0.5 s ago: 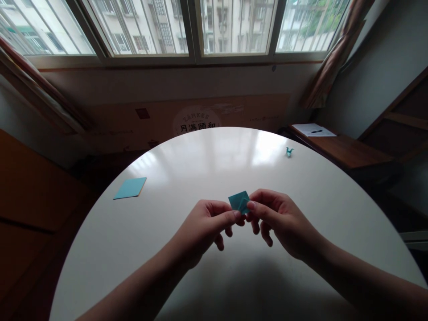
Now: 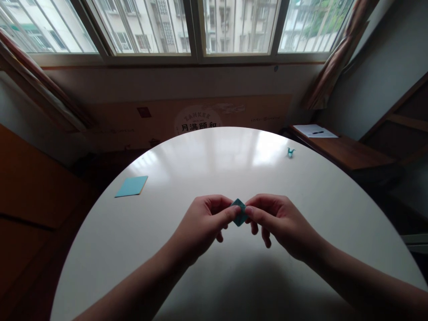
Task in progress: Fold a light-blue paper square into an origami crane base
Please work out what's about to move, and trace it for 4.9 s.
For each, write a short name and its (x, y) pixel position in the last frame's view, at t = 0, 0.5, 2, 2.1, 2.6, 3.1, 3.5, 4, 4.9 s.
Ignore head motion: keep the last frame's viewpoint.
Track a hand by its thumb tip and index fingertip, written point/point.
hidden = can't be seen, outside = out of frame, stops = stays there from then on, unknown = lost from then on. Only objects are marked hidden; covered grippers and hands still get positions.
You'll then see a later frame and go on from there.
partly folded light-blue origami paper: (239, 212) (239, 211) (242, 205) (242, 205) (247, 203) (244, 206) (244, 208) (247, 205) (243, 211)
left hand: (244, 208)/(241, 217) (245, 209)/(242, 216) (240, 203)/(239, 210) (241, 203)/(239, 212) (242, 219)/(249, 210) (241, 210)/(241, 208) (240, 207)/(237, 194) (246, 208)/(246, 201) (247, 209)/(244, 214)
right hand: (245, 214)/(241, 217) (245, 216)/(241, 213) (241, 213)/(242, 214) (240, 212)/(242, 214) (246, 205)/(249, 210) (245, 208)/(246, 214) (243, 214)/(244, 219) (247, 213)/(244, 216) (245, 212)/(248, 218)

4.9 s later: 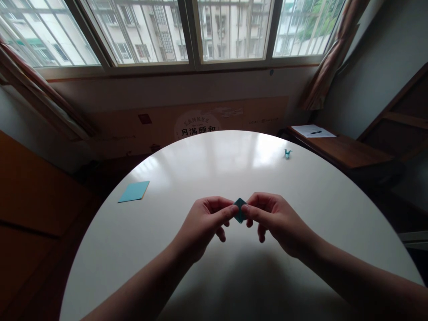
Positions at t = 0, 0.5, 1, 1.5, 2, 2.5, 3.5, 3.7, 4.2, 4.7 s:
left hand: (243, 208)/(241, 214) (243, 208)/(242, 212) (243, 214)/(242, 209) (243, 211)/(240, 215) (243, 209)/(240, 213) (245, 212)/(240, 216) (244, 213)/(240, 223) (245, 211)/(244, 221) (243, 216)/(242, 226) (244, 214)/(241, 221)
right hand: (241, 211)/(245, 217) (243, 211)/(242, 214) (242, 212)/(242, 215) (242, 213)/(241, 216) (242, 213)/(239, 215) (241, 215)/(243, 218) (243, 207)/(243, 214) (245, 205)/(247, 213) (241, 210)/(240, 208) (240, 210)/(245, 219)

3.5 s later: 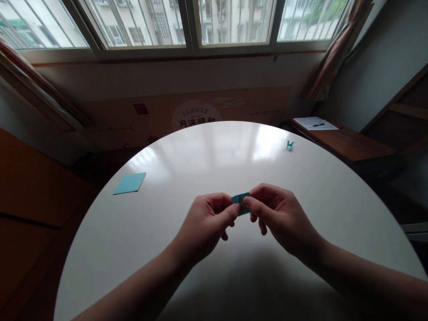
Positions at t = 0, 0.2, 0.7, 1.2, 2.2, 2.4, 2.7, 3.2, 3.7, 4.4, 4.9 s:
partly folded light-blue origami paper: (241, 203) (243, 201) (243, 203) (242, 205) (240, 205) (252, 193) (242, 196) (239, 199) (239, 202) (238, 206) (238, 206)
left hand: (245, 206)/(240, 217) (245, 205)/(244, 215) (244, 210)/(242, 221) (244, 208)/(241, 215) (235, 212)/(232, 212) (230, 207)/(228, 206) (243, 203)/(239, 209) (243, 200)/(241, 205) (243, 202)/(238, 209) (243, 203)/(237, 214) (243, 204)/(241, 213)
right hand: (244, 200)/(244, 207) (246, 199)/(248, 207) (241, 203)/(241, 201) (241, 203)/(245, 213) (240, 200)/(242, 204) (251, 188)/(252, 191) (244, 197)/(241, 196) (240, 201)/(241, 207) (243, 202)/(237, 200) (242, 203)/(236, 202) (241, 206)/(237, 206)

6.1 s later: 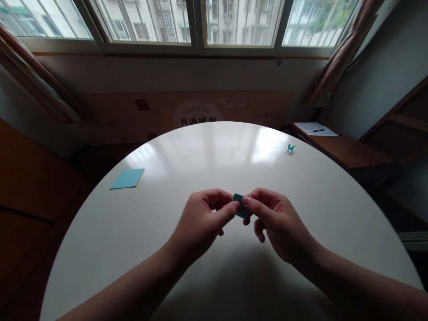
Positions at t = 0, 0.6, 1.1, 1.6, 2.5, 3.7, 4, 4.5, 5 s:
partly folded light-blue origami paper: (241, 206) (236, 202) (233, 198) (232, 196) (233, 189) (234, 195) (237, 193) (238, 199) (240, 199)
left hand: (243, 205)/(241, 208) (239, 200)/(237, 205) (238, 198)/(235, 203) (234, 195)/(232, 199) (230, 188)/(228, 192) (240, 196)/(230, 205) (237, 187)/(234, 196) (240, 196)/(232, 205) (242, 194)/(234, 206)
right hand: (243, 200)/(244, 210) (238, 202)/(236, 208) (236, 206)/(233, 210) (230, 209)/(229, 208) (234, 200)/(234, 205) (240, 195)/(236, 198) (242, 193)/(241, 198) (239, 197)/(236, 205) (239, 196)/(235, 204)

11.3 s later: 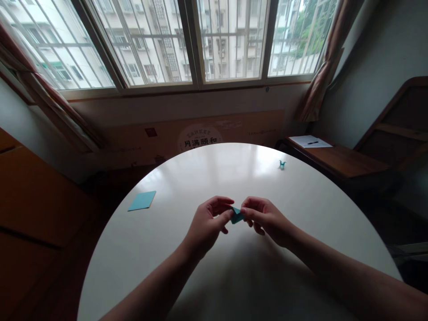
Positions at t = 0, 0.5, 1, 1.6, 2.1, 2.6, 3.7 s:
left hand: (237, 212)/(234, 205) (237, 210)/(234, 212) (234, 206)/(229, 211) (233, 212)/(235, 211) (232, 214)/(237, 213) (231, 212)/(235, 209) (231, 216)/(235, 216)
right hand: (240, 211)/(242, 216) (240, 212)/(239, 212) (238, 214)/(236, 216) (240, 210)/(238, 213) (240, 209)/(238, 212) (237, 217)/(232, 211) (236, 218)/(232, 210)

